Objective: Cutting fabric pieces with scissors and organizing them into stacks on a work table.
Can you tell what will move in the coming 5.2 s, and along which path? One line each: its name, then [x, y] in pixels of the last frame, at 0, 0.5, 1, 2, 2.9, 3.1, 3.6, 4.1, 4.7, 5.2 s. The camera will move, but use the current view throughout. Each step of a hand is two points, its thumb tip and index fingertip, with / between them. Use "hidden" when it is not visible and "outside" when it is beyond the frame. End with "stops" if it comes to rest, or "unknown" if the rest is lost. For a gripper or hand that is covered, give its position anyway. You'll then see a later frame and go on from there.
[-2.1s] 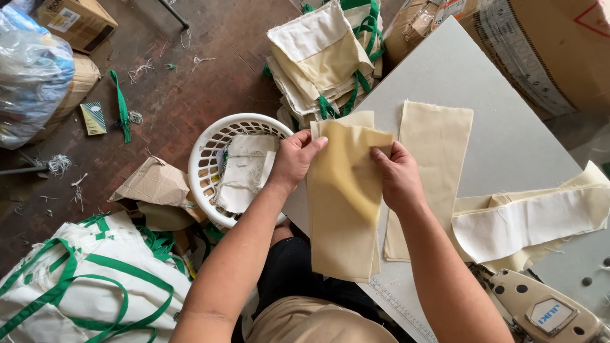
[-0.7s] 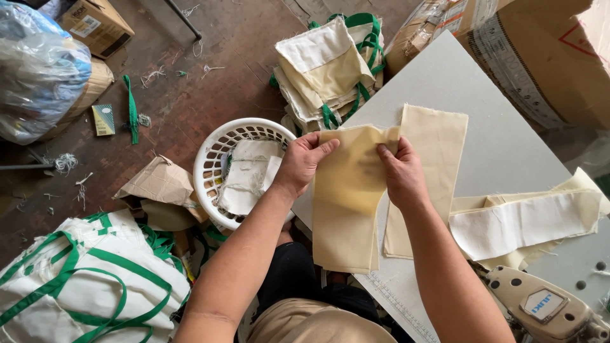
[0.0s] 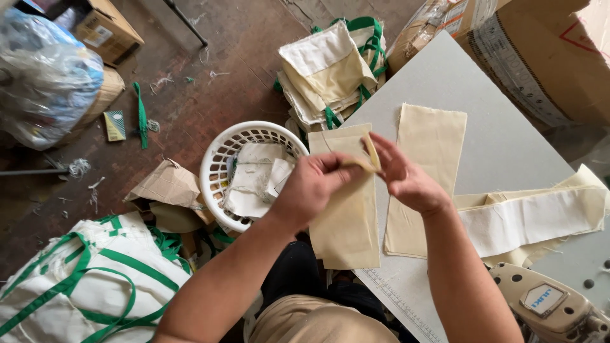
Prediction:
wide beige fabric panel: [349, 195] [374, 144] [512, 187] [444, 182] [438, 180] [436, 178] [432, 177] [432, 175] [431, 174] [440, 174]
left hand: [359, 165]/[360, 163] [489, 45]/[480, 25] [566, 56]/[568, 50] [444, 100]/[442, 101] [430, 103]/[428, 105] [425, 104]/[423, 106] [415, 105]/[420, 107] [411, 106]/[420, 107] [408, 104]/[419, 105] [430, 103]/[434, 98]
right hand: [385, 195]/[369, 133] [372, 266]/[353, 238] [498, 280]/[485, 263] [456, 247]/[451, 239] [452, 244]/[450, 239] [449, 242]/[447, 237] [444, 239]/[440, 233] [441, 239]/[436, 232] [440, 239]/[434, 234] [445, 238]/[440, 237]

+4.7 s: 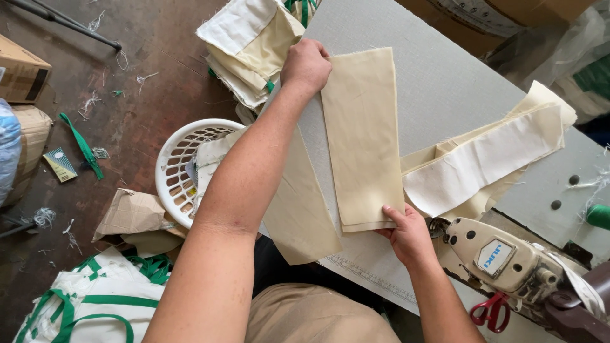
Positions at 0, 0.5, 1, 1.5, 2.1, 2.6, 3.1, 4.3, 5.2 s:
wide beige fabric panel: [363, 138] [365, 139] [385, 138] stops
white fabric strip: [479, 161] [479, 161] [487, 160] [487, 161] [491, 160] [442, 179] [391, 175] [356, 140] [355, 138]
left hand: [314, 68]/[329, 65] [339, 60]/[343, 52] [471, 145]/[478, 125] [471, 142]/[478, 135] [506, 144]/[490, 139] [432, 195]/[440, 166] [371, 188]/[378, 139] [331, 58]/[338, 60] [323, 56]/[335, 59]
right hand: [386, 206]/[382, 200] [387, 207]/[386, 204] [413, 257]/[413, 254] [422, 264]/[419, 263] [421, 265]/[416, 263] [436, 291]/[458, 226] [377, 227]/[386, 205] [383, 217]/[386, 219] [381, 213]/[385, 215]

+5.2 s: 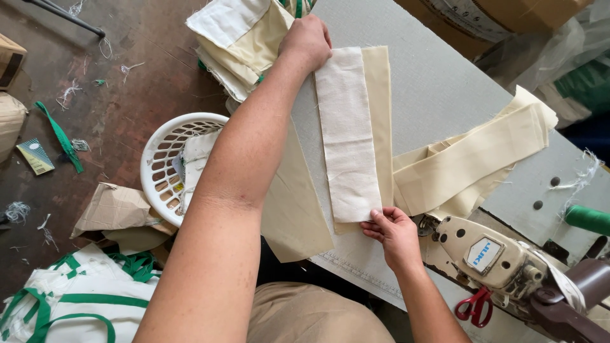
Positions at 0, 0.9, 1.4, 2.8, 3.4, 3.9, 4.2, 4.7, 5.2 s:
red-handled scissors: [478, 299] [484, 303] [450, 327] [374, 264] [373, 244] [376, 233] [373, 215] [373, 193] [371, 174]
left hand: [318, 51]/[331, 54] [362, 209]/[362, 158] [356, 220]/[360, 166] [353, 221]/[360, 162] [351, 221]/[356, 159] [357, 201]/[354, 158] [349, 197]/[355, 155] [351, 196]/[354, 150] [347, 176]/[353, 136]
right hand: [373, 211]/[376, 213] [470, 314]/[488, 309] outside [361, 278]/[367, 288] [359, 258]/[365, 269] [363, 251]/[368, 262] [357, 230]/[365, 243] [357, 210]/[367, 225] [355, 190]/[364, 205]

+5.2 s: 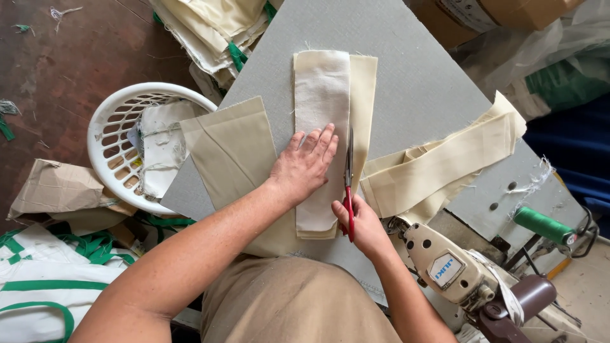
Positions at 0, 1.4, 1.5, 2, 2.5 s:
red-handled scissors: [349, 186] [347, 131] [346, 130] [348, 113] [358, 134]
left hand: [323, 180]/[332, 140] [321, 178]/[335, 127] [321, 177]/[334, 126] [321, 178]/[334, 126] [325, 172]/[329, 115]
right hand: [331, 201]/[339, 215] [328, 146]/[336, 165] [327, 147]/[335, 165] [329, 129]/[338, 151] [345, 158]/[354, 162]

